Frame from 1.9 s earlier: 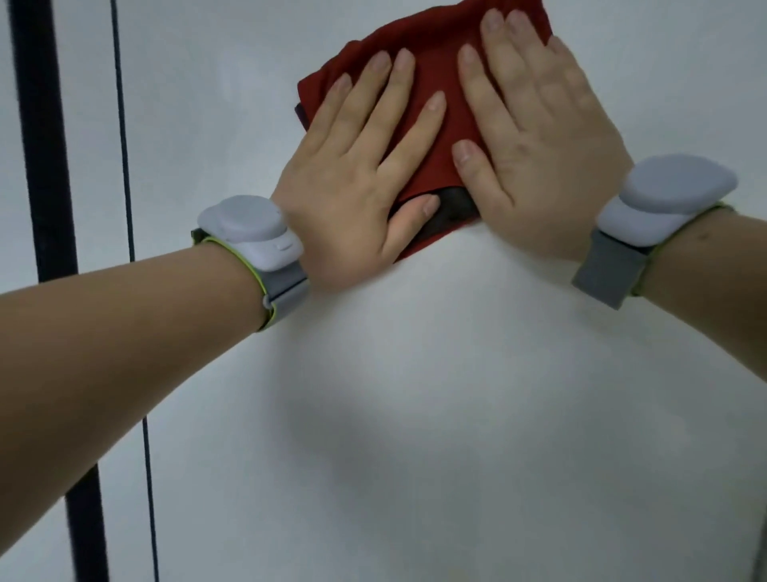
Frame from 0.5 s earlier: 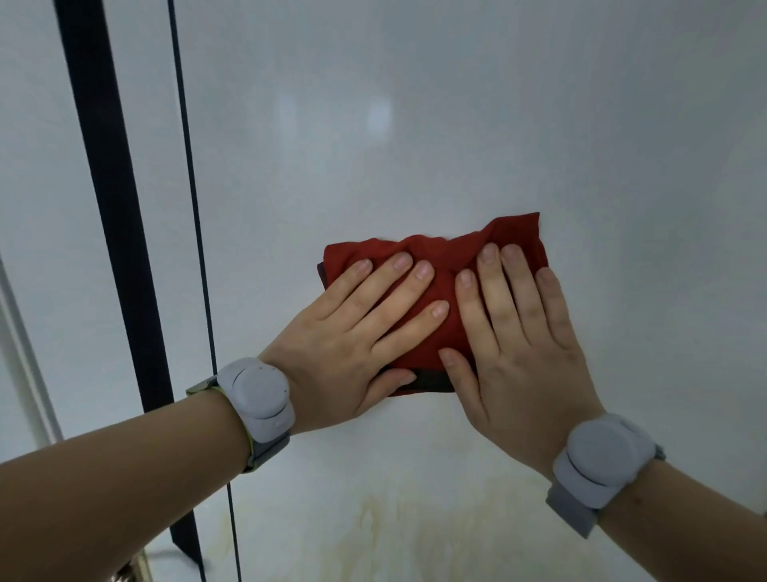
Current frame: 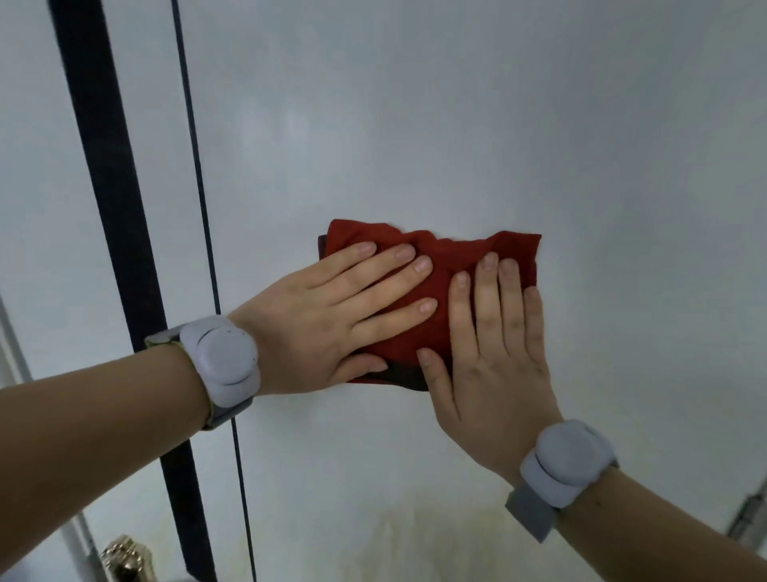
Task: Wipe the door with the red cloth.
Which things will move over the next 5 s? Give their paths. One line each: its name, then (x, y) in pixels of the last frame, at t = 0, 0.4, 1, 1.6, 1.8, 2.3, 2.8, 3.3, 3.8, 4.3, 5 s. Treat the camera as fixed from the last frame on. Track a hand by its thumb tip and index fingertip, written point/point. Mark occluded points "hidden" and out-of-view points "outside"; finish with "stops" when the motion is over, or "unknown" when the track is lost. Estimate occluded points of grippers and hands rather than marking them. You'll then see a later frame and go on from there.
red cloth: (431, 305) (343, 169) outside (238, 170) (255, 222) (275, 358) (179, 267) (67, 25) (27, 47) (90, 254) (229, 403)
left hand: (388, 344)/(424, 281) (314, 226)/(339, 136) (204, 57)/outside (243, 246)/(224, 163) (254, 288)/(237, 212) (251, 407)/(253, 346) (158, 320)/(156, 247) (72, 116)/outside (61, 132)/(7, 29) (118, 317)/(81, 245) (198, 418)/(206, 393)
right hand: (432, 341)/(470, 270) (369, 196)/(387, 107) outside (268, 199)/(264, 109) (281, 248)/(281, 170) (284, 388)/(291, 327) (185, 301)/(187, 224) (92, 51)/outside (55, 69)/outside (110, 282)/(84, 200) (249, 421)/(230, 362)

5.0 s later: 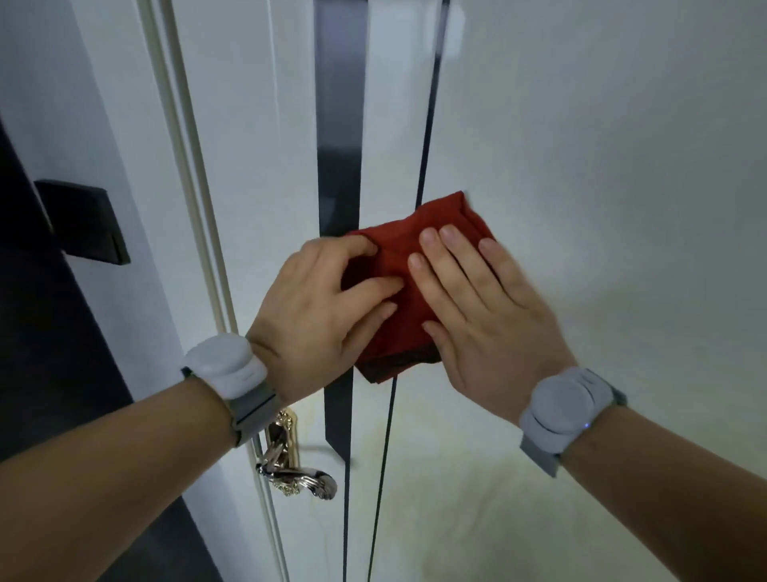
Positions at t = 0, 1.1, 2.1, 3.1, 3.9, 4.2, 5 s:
red cloth: (413, 286) outside outside outside outside outside outside
left hand: (383, 296)/(384, 274) outside outside outside outside outside outside
right hand: (432, 308)/(424, 240) outside outside outside outside outside outside

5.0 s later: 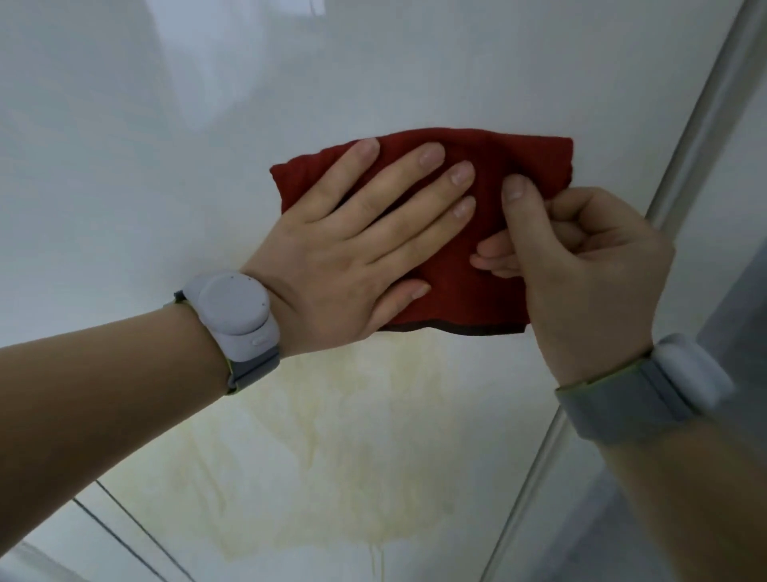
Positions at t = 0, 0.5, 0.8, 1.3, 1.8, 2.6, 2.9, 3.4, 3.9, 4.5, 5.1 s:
red cloth: (425, 228) (437, 301) (438, 340) (436, 353) (434, 326) (432, 376) (434, 396) (431, 391) (437, 326) (439, 367) (445, 420)
left hand: (417, 263)/(446, 182) (429, 318)/(463, 252) (433, 357)/(460, 295) (433, 374)/(458, 317) (432, 347)/(462, 279) (432, 394)/(452, 343) (433, 410)/(449, 363) (429, 404)/(455, 357) (435, 352)/(449, 278) (441, 394)/(464, 343) (445, 435)/(467, 397)
right hand: (515, 183)/(516, 226) (512, 250)/(502, 302) (487, 322)/(491, 329) (482, 314)/(490, 326) (486, 278)/(498, 309) (475, 352)/(487, 360) (473, 369)/(484, 378) (473, 352)/(485, 375) (498, 285)/(506, 326) (490, 346)/(503, 353) (490, 412)/(502, 417)

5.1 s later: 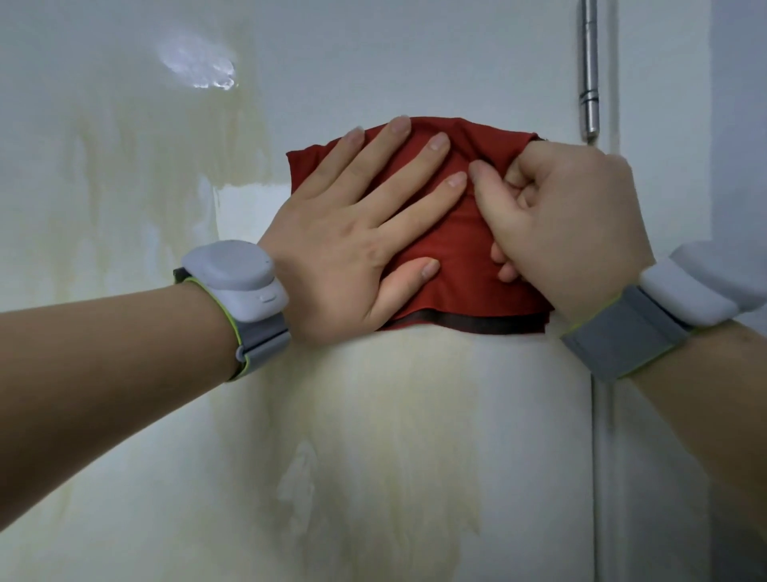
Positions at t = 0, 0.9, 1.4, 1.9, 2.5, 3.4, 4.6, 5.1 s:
red cloth: (425, 226) (424, 177) (433, 259) (441, 338) (448, 417) (449, 382) (429, 492) (436, 349)
left hand: (429, 248)/(448, 167) (426, 195)/(452, 108) (434, 279)/(453, 186) (442, 359)/(463, 274) (445, 436)/(469, 353) (438, 401)/(460, 313) (421, 522)/(449, 442) (421, 375)/(451, 295)
right hand: (478, 155)/(504, 208) (492, 101)/(509, 163) (498, 200)/(518, 256) (504, 293)/(523, 344) (510, 383)/(526, 436) (473, 423)/(512, 345) (464, 538)/(491, 459) (462, 396)/(501, 317)

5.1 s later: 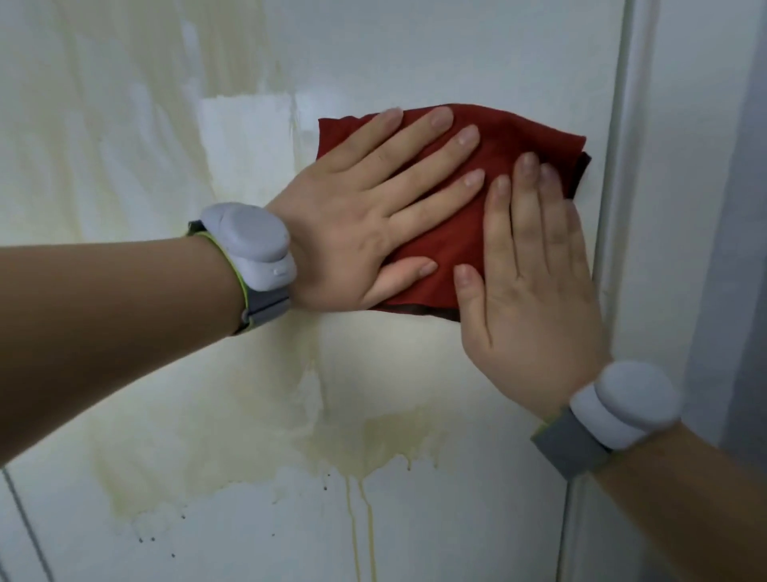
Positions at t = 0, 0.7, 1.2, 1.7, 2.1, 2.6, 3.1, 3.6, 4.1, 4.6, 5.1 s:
red cloth: (446, 214) (433, 319) (427, 391) (419, 444) (414, 489) (412, 551) outside outside outside outside outside
left hand: (430, 240)/(463, 154) (423, 348)/(446, 277) (418, 417)/(437, 355) (410, 466)/(429, 410) (406, 514)/(426, 460) (405, 578)/(423, 529) outside outside outside outside outside
right hand: (469, 260)/(514, 179) (461, 361)/(491, 298) (453, 432)/(479, 374) (444, 482)/(469, 431) (436, 527)/(462, 480) outside/(458, 543) outside outside outside outside outside

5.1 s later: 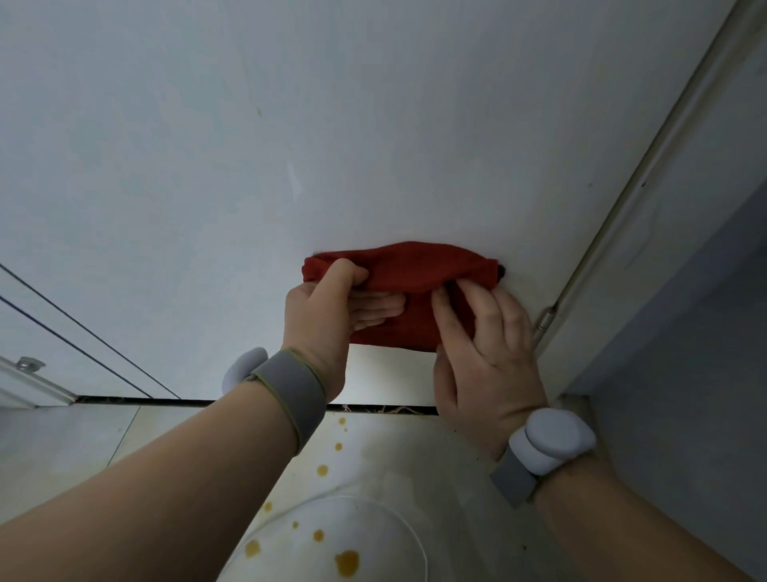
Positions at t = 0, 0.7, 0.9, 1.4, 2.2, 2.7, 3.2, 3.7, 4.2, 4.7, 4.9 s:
red cloth: (405, 295) (395, 319) (393, 342) (387, 380) (399, 365) (394, 360) (391, 334) (392, 326) (402, 297) (417, 260) (413, 300)
left hand: (360, 280)/(389, 293) (359, 302)/(384, 321) (361, 329)/(383, 346) (351, 330)/(363, 356) (384, 397)/(418, 343) (335, 376)/(339, 386) (343, 310)/(346, 356) (328, 283)/(363, 317) (330, 262)/(369, 283) (338, 229)/(377, 246) (347, 274)/(377, 291)
right hand: (447, 344)/(443, 284) (427, 303)/(409, 319) (417, 330)/(403, 341) (390, 354)/(424, 381) (402, 329)/(381, 350) (420, 312)/(394, 335) (456, 303)/(419, 335) (456, 294)/(408, 309) (491, 255)/(434, 277) (522, 224)/(456, 247) (498, 272)/(444, 294)

